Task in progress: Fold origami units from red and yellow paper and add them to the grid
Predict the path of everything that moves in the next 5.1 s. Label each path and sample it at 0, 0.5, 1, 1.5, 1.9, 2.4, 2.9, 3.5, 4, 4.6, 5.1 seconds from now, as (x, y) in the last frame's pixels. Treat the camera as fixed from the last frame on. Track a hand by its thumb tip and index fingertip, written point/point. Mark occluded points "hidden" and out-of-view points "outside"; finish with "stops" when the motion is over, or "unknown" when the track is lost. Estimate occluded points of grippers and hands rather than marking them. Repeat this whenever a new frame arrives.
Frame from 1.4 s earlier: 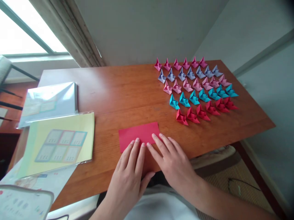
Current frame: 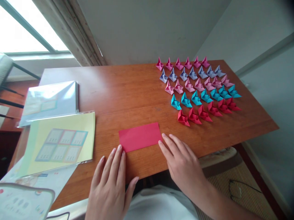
red origami paper: (140, 137) (140, 136) (140, 134) (141, 134) (140, 134) (141, 133) (142, 128) (160, 142) (157, 151) (155, 147) (149, 132)
left hand: (136, 177)/(126, 152) (150, 172)/(145, 147) (159, 174)/(149, 146) (147, 163)/(148, 146) (141, 161)/(145, 147) (137, 158)/(140, 144) (139, 146)/(142, 137) (145, 152)/(147, 154) (151, 149)/(150, 150) (143, 145)/(146, 144) (147, 141)/(148, 135)
right hand: (169, 153)/(159, 142) (166, 145)/(158, 143) (151, 142)/(146, 134) (155, 142)/(151, 135) (157, 146)/(150, 138) (156, 146)/(149, 134) (154, 142)/(151, 144) (157, 142)/(154, 129) (155, 142)/(155, 142) (158, 139)/(157, 140) (153, 149)/(144, 140)

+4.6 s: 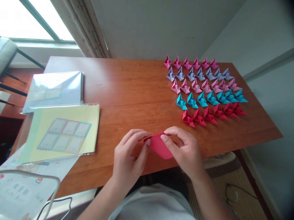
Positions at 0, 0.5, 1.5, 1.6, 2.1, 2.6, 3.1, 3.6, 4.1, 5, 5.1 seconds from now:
red origami paper: (160, 145) (156, 129) (159, 146) (159, 146) (154, 136) (156, 136) (159, 137) (156, 144) (156, 147) (151, 140) (152, 140)
left hand: (148, 142)/(151, 141) (153, 138)/(155, 132) (155, 142)/(158, 144) (154, 142)/(158, 144) (148, 146)/(155, 142) (151, 148)/(161, 143) (149, 146)/(157, 142) (149, 138)/(150, 139) (149, 139)/(149, 144) (143, 132)/(144, 135) (142, 131)/(144, 134)
right hand: (163, 136)/(162, 138) (158, 146)/(150, 137) (163, 138)/(163, 140) (163, 138)/(162, 140) (178, 142)/(170, 124) (178, 144)/(173, 124) (176, 136)/(167, 119) (163, 134)/(162, 134) (165, 133)/(164, 137) (159, 129)/(158, 136) (158, 129)/(158, 136)

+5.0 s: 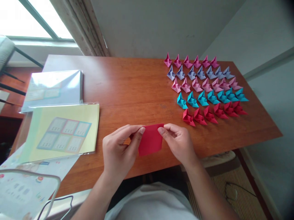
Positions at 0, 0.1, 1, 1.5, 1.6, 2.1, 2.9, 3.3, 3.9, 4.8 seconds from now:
red origami paper: (151, 139) (152, 139) (144, 129) (144, 128) (145, 128) (149, 127) (158, 141) (157, 144) (155, 156) (151, 137)
left hand: (143, 131)/(144, 134) (143, 130)/(144, 133) (135, 121)/(136, 122) (136, 119)/(136, 121) (137, 120)/(136, 122) (140, 124)/(140, 126) (151, 136)/(153, 139) (147, 136)/(151, 141) (154, 136)/(156, 139) (136, 140)/(141, 133)
right hand: (159, 128)/(158, 135) (158, 128)/(158, 135) (152, 133)/(151, 135) (157, 130)/(155, 134) (158, 129)/(158, 137) (168, 123)/(167, 136) (165, 120)/(163, 125) (163, 123)/(162, 128) (158, 130)/(154, 124) (159, 127)/(158, 127)

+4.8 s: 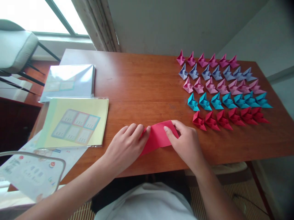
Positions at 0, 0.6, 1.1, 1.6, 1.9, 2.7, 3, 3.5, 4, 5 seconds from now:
red origami paper: (157, 136) (156, 137) (154, 140) (153, 141) (153, 141) (152, 137) (155, 138) (155, 137) (156, 138) (148, 133)
left hand: (142, 138)/(147, 131) (141, 137)/(148, 129) (142, 136)/(148, 129) (142, 136)/(149, 130) (142, 136)/(149, 129) (146, 149)/(155, 139) (149, 150)/(155, 138) (152, 152)/(157, 138) (151, 153)/(155, 140) (157, 140)/(157, 135)
right hand: (167, 128)/(166, 127) (169, 130)/(169, 133) (167, 146)/(158, 143) (166, 149)/(156, 146) (167, 149)/(157, 146) (164, 148)/(156, 144) (154, 126)/(158, 128) (163, 132)/(168, 131) (183, 143)/(180, 139) (162, 152)/(159, 153)

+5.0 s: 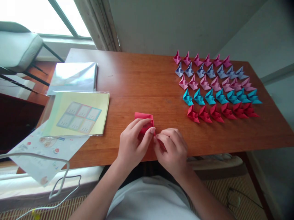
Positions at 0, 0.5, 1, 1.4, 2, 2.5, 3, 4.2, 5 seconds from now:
red origami paper: (145, 122) (147, 126) (154, 127) (155, 126) (154, 126) (154, 126) (151, 128) (151, 128) (153, 129)
left hand: (153, 128)/(153, 124) (148, 123)/(148, 122) (146, 121)/(148, 116) (141, 128)/(147, 121) (139, 128)/(148, 120) (139, 128)/(148, 120) (139, 129)/(148, 119) (139, 129)/(148, 119) (145, 135)/(153, 125)
right hand: (157, 139)/(155, 140) (141, 151)/(140, 144) (164, 119)/(164, 112) (167, 119)/(164, 117) (165, 119)/(163, 118) (165, 121)/(161, 119) (161, 135)/(154, 131) (161, 136)/(154, 132) (161, 137)/(153, 133)

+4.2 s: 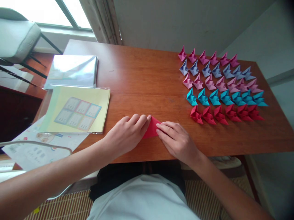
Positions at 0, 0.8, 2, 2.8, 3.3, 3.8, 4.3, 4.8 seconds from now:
red origami paper: (152, 128) (155, 128) (158, 128) (153, 131) (154, 133) (157, 130) (161, 137) (160, 137)
left hand: (140, 128)/(150, 118) (146, 135)/(154, 124) (144, 134)/(151, 126) (140, 149)/(152, 133) (153, 126)/(150, 126) (157, 125)/(154, 126) (161, 132)/(160, 133) (162, 132)/(162, 135)
right hand: (163, 136)/(155, 132) (163, 137)/(154, 133) (177, 131)/(175, 126) (168, 131)/(172, 133) (170, 131)/(168, 132) (171, 129)/(171, 130) (161, 123)/(160, 127) (164, 123)/(164, 128)

